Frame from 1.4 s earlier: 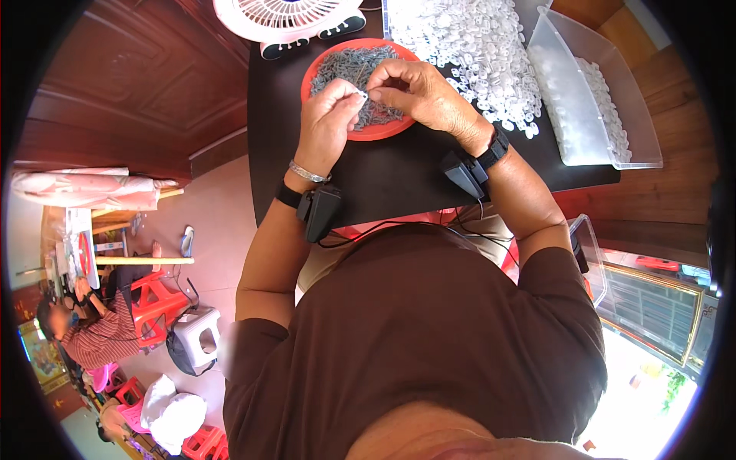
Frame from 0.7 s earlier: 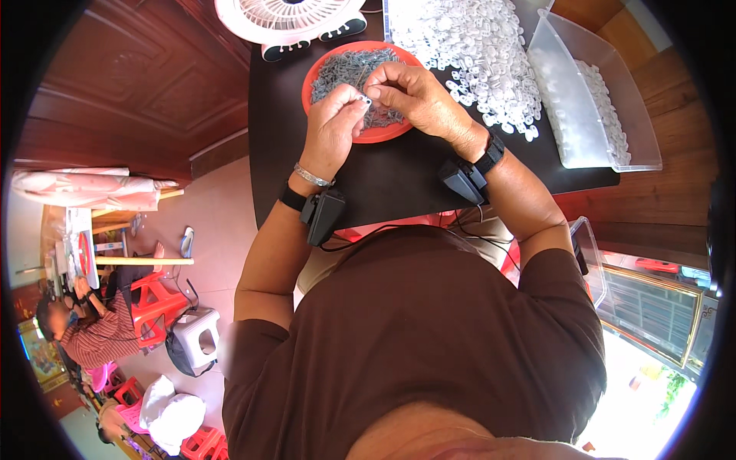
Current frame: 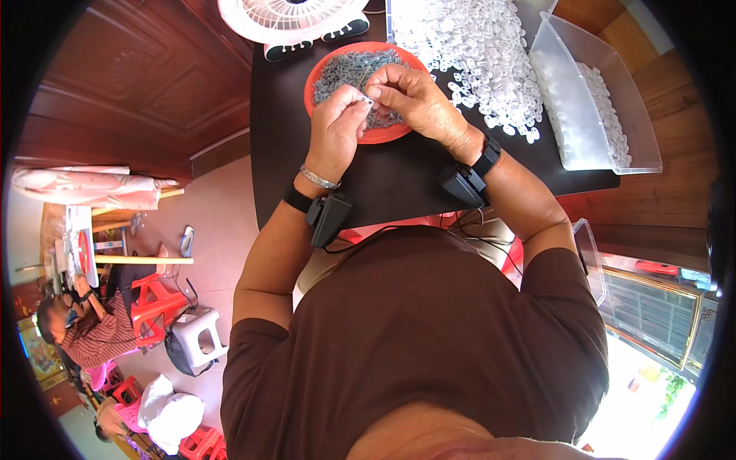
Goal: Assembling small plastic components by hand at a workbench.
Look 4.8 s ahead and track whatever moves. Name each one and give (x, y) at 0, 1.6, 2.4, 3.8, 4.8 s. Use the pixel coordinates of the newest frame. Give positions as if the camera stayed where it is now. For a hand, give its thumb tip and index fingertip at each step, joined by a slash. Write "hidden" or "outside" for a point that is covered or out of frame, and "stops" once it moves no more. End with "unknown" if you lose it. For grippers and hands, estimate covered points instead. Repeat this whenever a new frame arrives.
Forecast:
small white plastic housing: (368, 102) (370, 105) (380, 112) (372, 103) (360, 96)
right hand: (371, 92)/(370, 98) (414, 53)/(416, 57) (376, 104)/(386, 106) (439, 83)/(438, 77) (379, 80)/(371, 73)

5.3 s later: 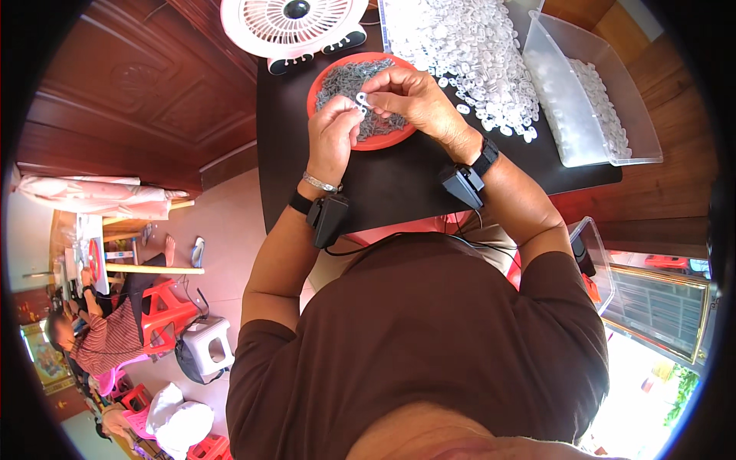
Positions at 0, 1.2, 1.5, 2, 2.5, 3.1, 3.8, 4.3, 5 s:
small white plastic housing: hidden hidden hidden hidden hidden hidden hidden (371, 106) (352, 98)
right hand: (373, 98)/(365, 92) (361, 126)/(360, 103) (360, 127)/(360, 107) (361, 126)/(359, 111) (554, 26)/(565, 8) (459, 88)/(464, 80) (462, 86)/(465, 83) (375, 103)/(370, 98) (370, 108)/(367, 99)

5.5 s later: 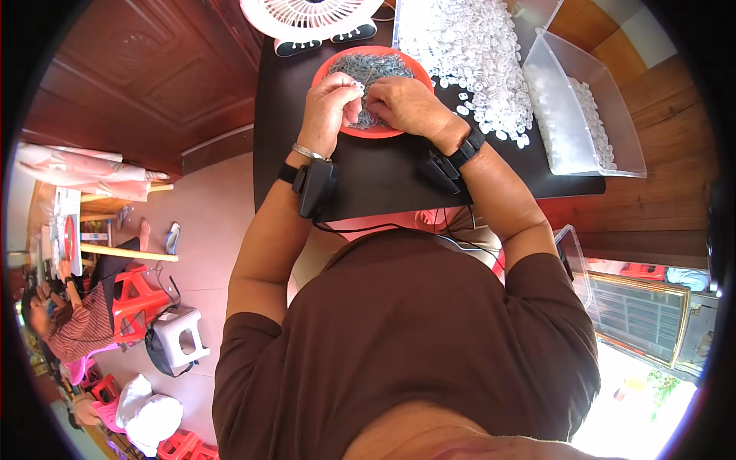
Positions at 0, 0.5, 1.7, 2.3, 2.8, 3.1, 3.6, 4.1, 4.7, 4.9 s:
small white plastic housing: (359, 86) (358, 86) (366, 92) (370, 94) (372, 96) (372, 97) (373, 100) (373, 98) (367, 94) (368, 94)
left hand: (356, 86)/(359, 95) (355, 87)/(359, 94) (363, 93)/(366, 102) (367, 94)/(369, 104) (369, 98)/(369, 107) (369, 97)/(370, 109) (370, 100)/(370, 112) (370, 98)/(370, 110) (366, 95)/(368, 104) (364, 95)/(366, 106)
right hand: (375, 109)/(375, 104) (375, 117)/(375, 110) (381, 80)/(379, 92) (383, 83)/(375, 89) (379, 86)/(375, 93) (378, 88)/(376, 94) (379, 92)/(381, 100) (374, 95)/(378, 101) (374, 95)/(373, 97) (376, 89)/(376, 95)

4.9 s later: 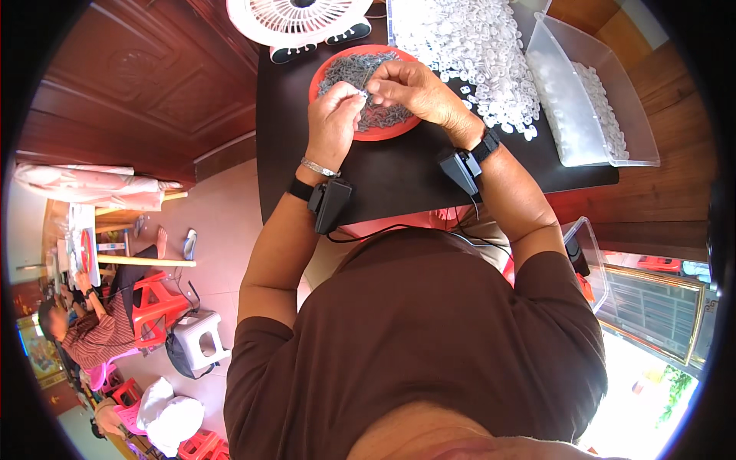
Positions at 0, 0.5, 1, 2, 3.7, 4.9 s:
right hand: (371, 89)/(373, 95) (371, 94)/(368, 97) (375, 95)/(369, 95) (380, 100)/(383, 103) (440, 74)/(445, 70) (376, 88)/(373, 84)

